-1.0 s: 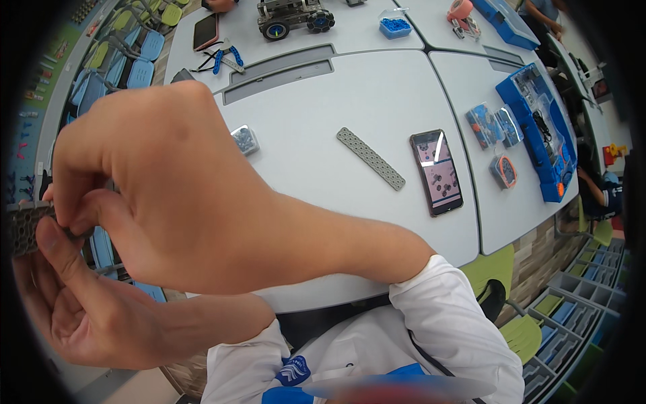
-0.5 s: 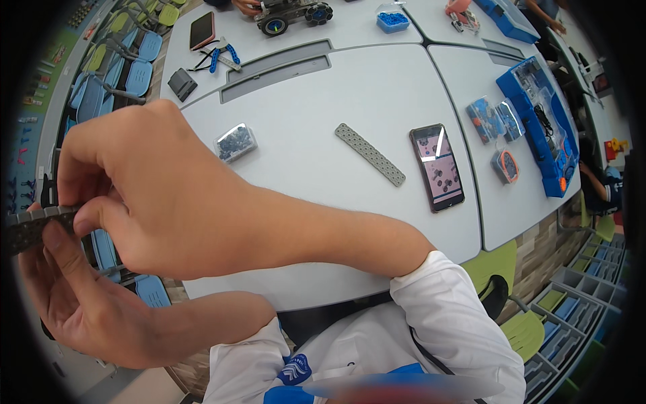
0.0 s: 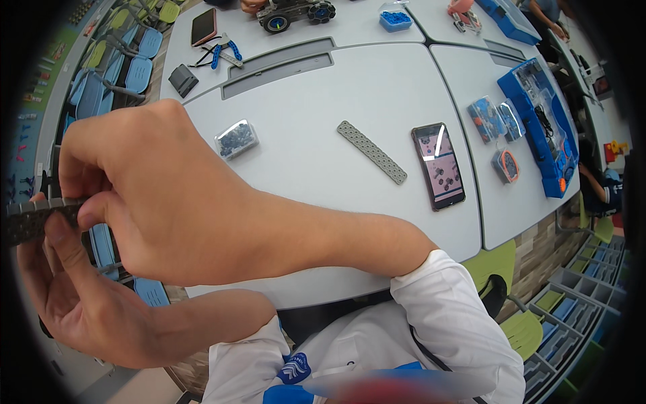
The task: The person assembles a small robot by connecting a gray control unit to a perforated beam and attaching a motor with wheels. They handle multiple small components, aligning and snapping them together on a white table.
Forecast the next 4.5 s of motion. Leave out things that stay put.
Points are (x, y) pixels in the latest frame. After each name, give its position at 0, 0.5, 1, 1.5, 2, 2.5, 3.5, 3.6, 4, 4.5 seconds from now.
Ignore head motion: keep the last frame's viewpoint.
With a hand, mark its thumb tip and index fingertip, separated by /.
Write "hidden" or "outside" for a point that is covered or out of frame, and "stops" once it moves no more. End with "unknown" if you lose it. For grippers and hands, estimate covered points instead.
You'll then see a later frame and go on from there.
gray perforated beam assembly: (40, 219) (42, 214) (47, 204) (48, 203) (48, 204) (48, 206) (65, 204) (77, 196) (85, 196) (84, 196)
left hand: (56, 218)/(42, 209) (62, 209)/(47, 206) (65, 207)/(53, 204) (66, 209)/(51, 201) (68, 211)/(49, 204) (67, 211)/(49, 200) (81, 216)/(66, 195) (92, 213)/(77, 188) (96, 213)/(85, 186) (96, 214)/(83, 186)
right hand: (109, 208)/(100, 201) (111, 204)/(101, 197) (109, 208)/(105, 198) (114, 218)/(106, 203) (111, 217)/(106, 205) (107, 219)/(105, 208) (120, 230)/(115, 210) (128, 231)/(123, 209) (132, 232)/(128, 211) (130, 233)/(128, 209)

